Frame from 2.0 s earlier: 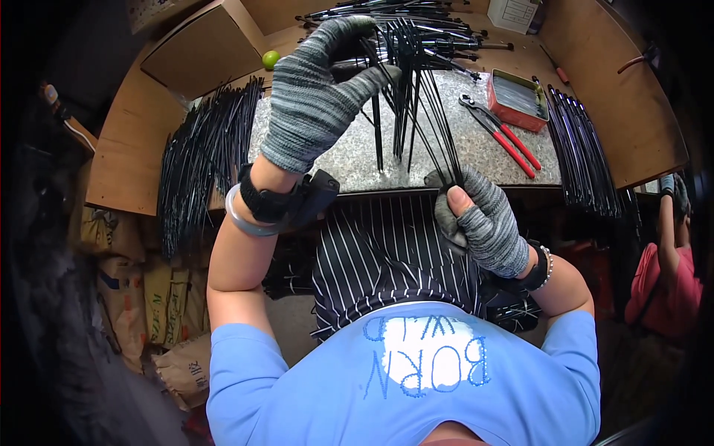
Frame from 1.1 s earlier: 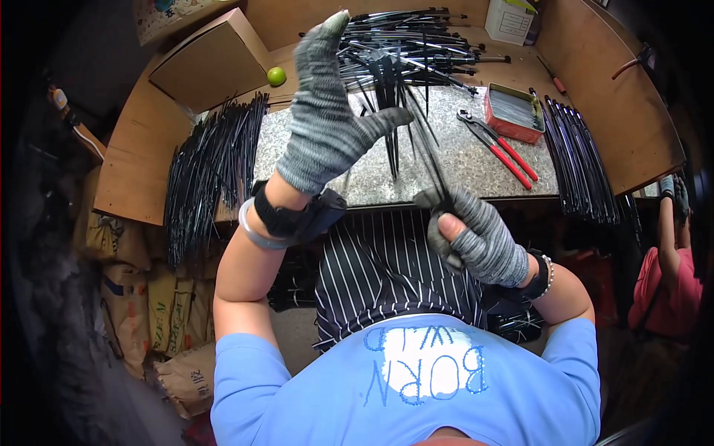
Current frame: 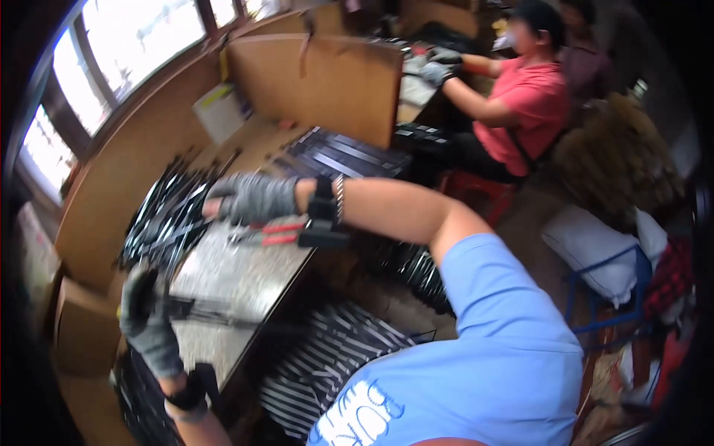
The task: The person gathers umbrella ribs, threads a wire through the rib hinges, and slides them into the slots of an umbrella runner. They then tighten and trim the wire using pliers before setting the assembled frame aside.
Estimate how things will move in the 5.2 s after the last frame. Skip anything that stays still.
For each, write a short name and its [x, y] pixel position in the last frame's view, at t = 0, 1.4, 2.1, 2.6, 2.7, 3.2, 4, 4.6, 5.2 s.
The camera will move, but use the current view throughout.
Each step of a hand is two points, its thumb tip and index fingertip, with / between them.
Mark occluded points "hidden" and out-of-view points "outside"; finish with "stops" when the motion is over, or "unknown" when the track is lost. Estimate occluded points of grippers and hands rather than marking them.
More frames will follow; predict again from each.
bundle of black umbrella ribs: [201, 312] [203, 288] [246, 291] [249, 292] [249, 292] [245, 294] stops
left hand: [163, 284]/[148, 264] [160, 303]/[144, 290] [241, 287]/[236, 276] [242, 297]/[233, 285] [243, 297]/[235, 285] [250, 298]/[258, 278] [251, 294]/[258, 275] stops
right hand: [215, 221]/[217, 208] [229, 298]/[238, 315] [305, 294]/[297, 285] [246, 297]/[242, 286] [244, 298]/[240, 288] [258, 291]/[250, 280] [254, 211]/[245, 205] [267, 269]/[254, 269] [265, 271]/[252, 271]

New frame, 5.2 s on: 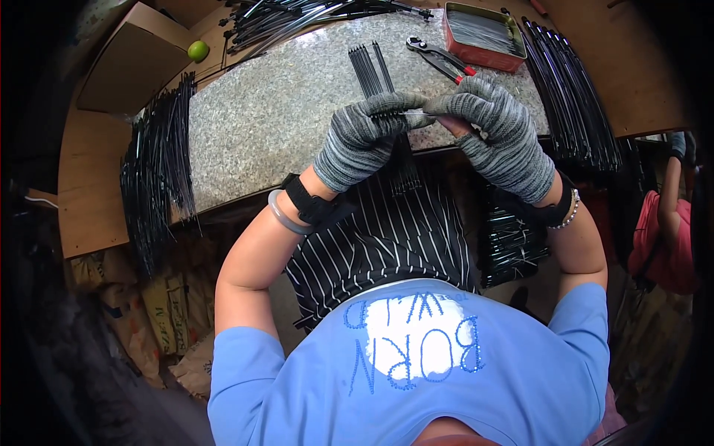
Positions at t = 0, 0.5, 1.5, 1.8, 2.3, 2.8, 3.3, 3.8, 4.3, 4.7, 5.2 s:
bundle of black umbrella ribs: [386, 117] [388, 117] [392, 117] [392, 117] [386, 127] [391, 150] [352, 215] stops
thin silver wire: [415, 113] [407, 118] [400, 120] [402, 122] [386, 180] [435, 203] [302, 309] [295, 306] stops
thin silver wire: hidden hidden hidden hidden hidden hidden [431, 136] [425, 137] [421, 135] [418, 134] [405, 136]
left hand: [401, 124]/[430, 116] [388, 131]/[426, 121] [413, 145]/[421, 126] [414, 146]/[422, 128] [404, 172]/[411, 122] [398, 202]/[425, 150] [365, 281]/[385, 233] [353, 271]/[372, 229] [345, 254]/[372, 235] [346, 254]/[371, 235] unknown
right hand: [449, 118]/[435, 106] [438, 123]/[422, 108] [429, 133]/[400, 110] [435, 130]/[403, 114] [429, 145]/[418, 127] [480, 34]/[484, 28] [459, 152]/[449, 137] [454, 157]/[442, 138] [455, 157]/[441, 139] [453, 157]/[439, 138] [446, 161]/[427, 142]

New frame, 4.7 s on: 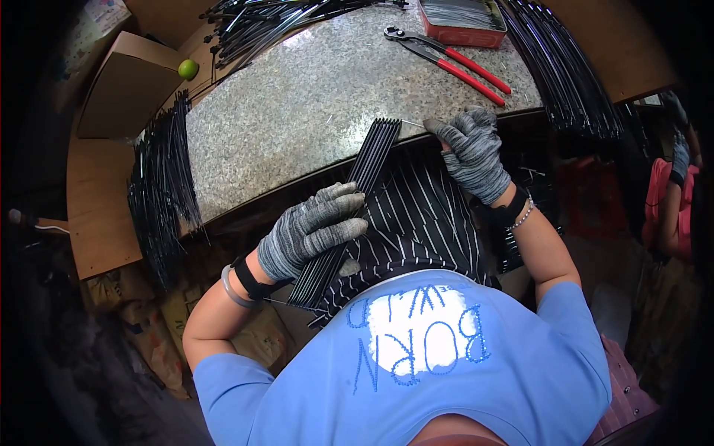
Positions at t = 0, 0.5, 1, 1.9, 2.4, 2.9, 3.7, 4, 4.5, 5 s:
bundle of black umbrella ribs: [349, 210] [349, 212] [349, 214] [345, 223] [516, 117] [525, 132] [426, 115] [387, 155] [417, 133] [350, 150]
umbrella shaft with runner: hidden hidden hidden hidden outside outside [153, 203] [267, 196] [275, 193] [284, 181]
thin silver wire: [299, 306] [298, 307] [297, 309] [285, 316] hidden hidden hidden hidden hidden hidden
thin silver wire: [408, 123] [396, 125] [391, 126] hidden hidden hidden hidden [376, 84] [328, 84] [282, 89]
right hand: [447, 141]/[429, 124] [441, 147]/[417, 129] [438, 147]/[413, 132] [430, 161]/[412, 121] [480, 138]/[456, 129] [490, 153]/[461, 130] [407, 146]/[377, 131] [374, 183]/[357, 171] [403, 167]/[376, 145] [336, 173]/[332, 173]

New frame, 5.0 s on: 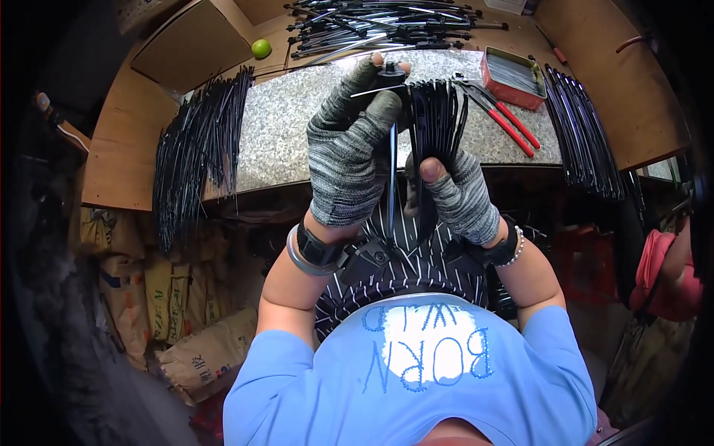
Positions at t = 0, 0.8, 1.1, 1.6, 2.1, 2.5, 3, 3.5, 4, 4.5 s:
umbrella shaft with runner: [393, 151] [418, 139] [420, 139] [420, 138] [426, 148] [432, 144] [424, 143] [418, 134] [423, 140] [430, 150]
thin silver wire: [396, 87] [435, 105] [434, 107] [431, 102] [446, 98] [451, 104] [442, 108] [430, 104] [441, 110] [447, 114]
left hand: [387, 101]/[379, 56] [418, 105]/[415, 75] [407, 108]/[421, 86] [396, 104]/[426, 84] [428, 102]/[426, 78] [428, 106]/[426, 84] [414, 102]/[425, 89] [418, 101]/[410, 75] [422, 111]/[417, 89] [421, 119]/[426, 96]
right hand: [423, 162]/[407, 167] [434, 159]/[417, 143] [432, 153]/[415, 139] [425, 152]/[412, 137] [434, 147]/[427, 131] [437, 142]/[426, 130] [434, 150]/[420, 137] [435, 156]/[448, 133] [438, 158]/[442, 145] [440, 156]/[440, 143]

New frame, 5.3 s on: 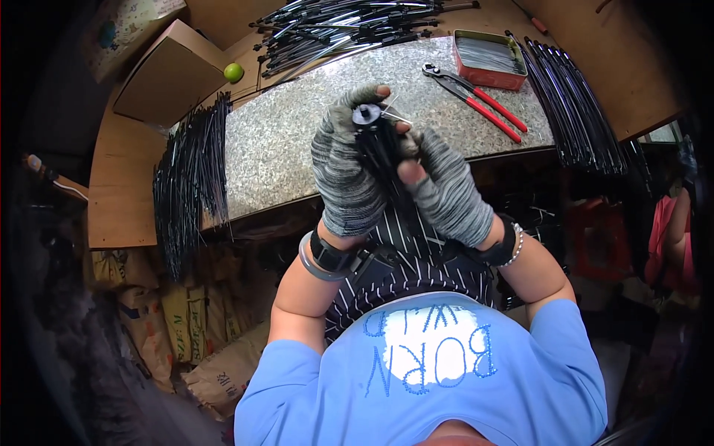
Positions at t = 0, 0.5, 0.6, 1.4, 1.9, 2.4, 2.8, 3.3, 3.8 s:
bundle of black umbrella ribs: [388, 165] [376, 179] [380, 187] [339, 148] [335, 145] [343, 159] [342, 161] [347, 157] [355, 156]
red-handled pliers: [475, 99] [475, 99] [475, 99] [447, 146] [440, 142] [434, 196] [434, 195] [431, 174] [441, 159]
umbrella shaft with runner: [382, 154] [374, 170] [379, 177] [337, 140] [333, 137] [341, 151] [341, 153] [346, 149] [354, 148]
thin silver wire: [390, 115] [395, 153] [400, 165] [357, 129] [353, 126] [360, 142] [361, 146] [364, 139] [372, 137]
left hand: [324, 113]/[372, 90] [418, 158]/[397, 125] [417, 162]/[398, 132] [363, 132]/[367, 122] [362, 129]/[364, 118] [381, 145]/[375, 123] [385, 153]/[377, 130] [381, 142]/[380, 124] [386, 139]/[384, 117]
right hand: [399, 171]/[396, 146] [407, 197]/[417, 130] [411, 192]/[427, 125] [493, 178]/[488, 147] [489, 177]/[489, 152] [481, 253]/[468, 213] [477, 254]/[457, 210] [467, 218]/[460, 174] [481, 198]/[480, 183]

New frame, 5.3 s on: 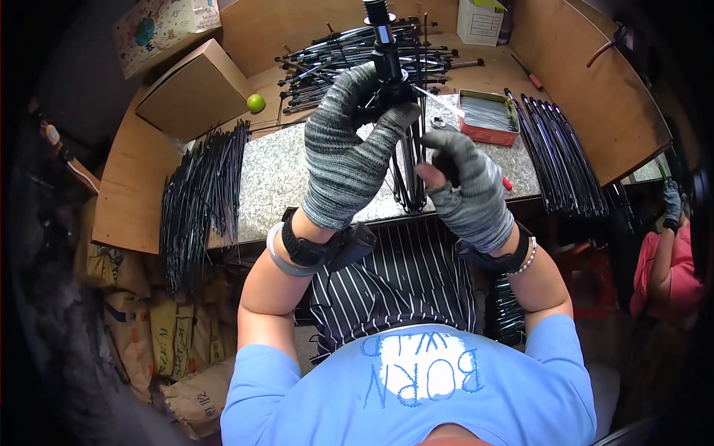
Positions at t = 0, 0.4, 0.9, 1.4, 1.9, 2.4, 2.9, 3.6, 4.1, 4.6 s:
bundle of black umbrella ribs: [408, 156] [416, 156] [419, 156] [417, 152] [421, 147] [428, 153] [427, 153] [421, 159] [413, 162] [406, 165]
umbrella shaft with runner: [394, 95] [408, 100] [415, 102] [410, 98] [400, 93] [416, 99] [408, 101] stops
thin silver wire: [435, 99] [444, 100] [454, 93] [442, 95] [447, 98] [455, 100] [444, 110] [438, 105] [425, 101] [428, 86]
left hand: [408, 114]/[386, 71] [417, 107]/[401, 57] [423, 115]/[418, 64] [415, 118]/[402, 69] [414, 114]/[401, 70] [426, 121]/[416, 73] [417, 122]/[402, 77] [419, 116]/[395, 83] [412, 104]/[391, 75] [413, 101]/[390, 69]
right hand: [419, 173]/[451, 113] [436, 129]/[437, 95] [418, 137]/[427, 120] [419, 148]/[432, 133] [422, 144]/[427, 130] [427, 142]/[432, 120] [431, 158]/[434, 128] [425, 151]/[431, 114] [419, 150]/[430, 104] [424, 147]/[417, 113]

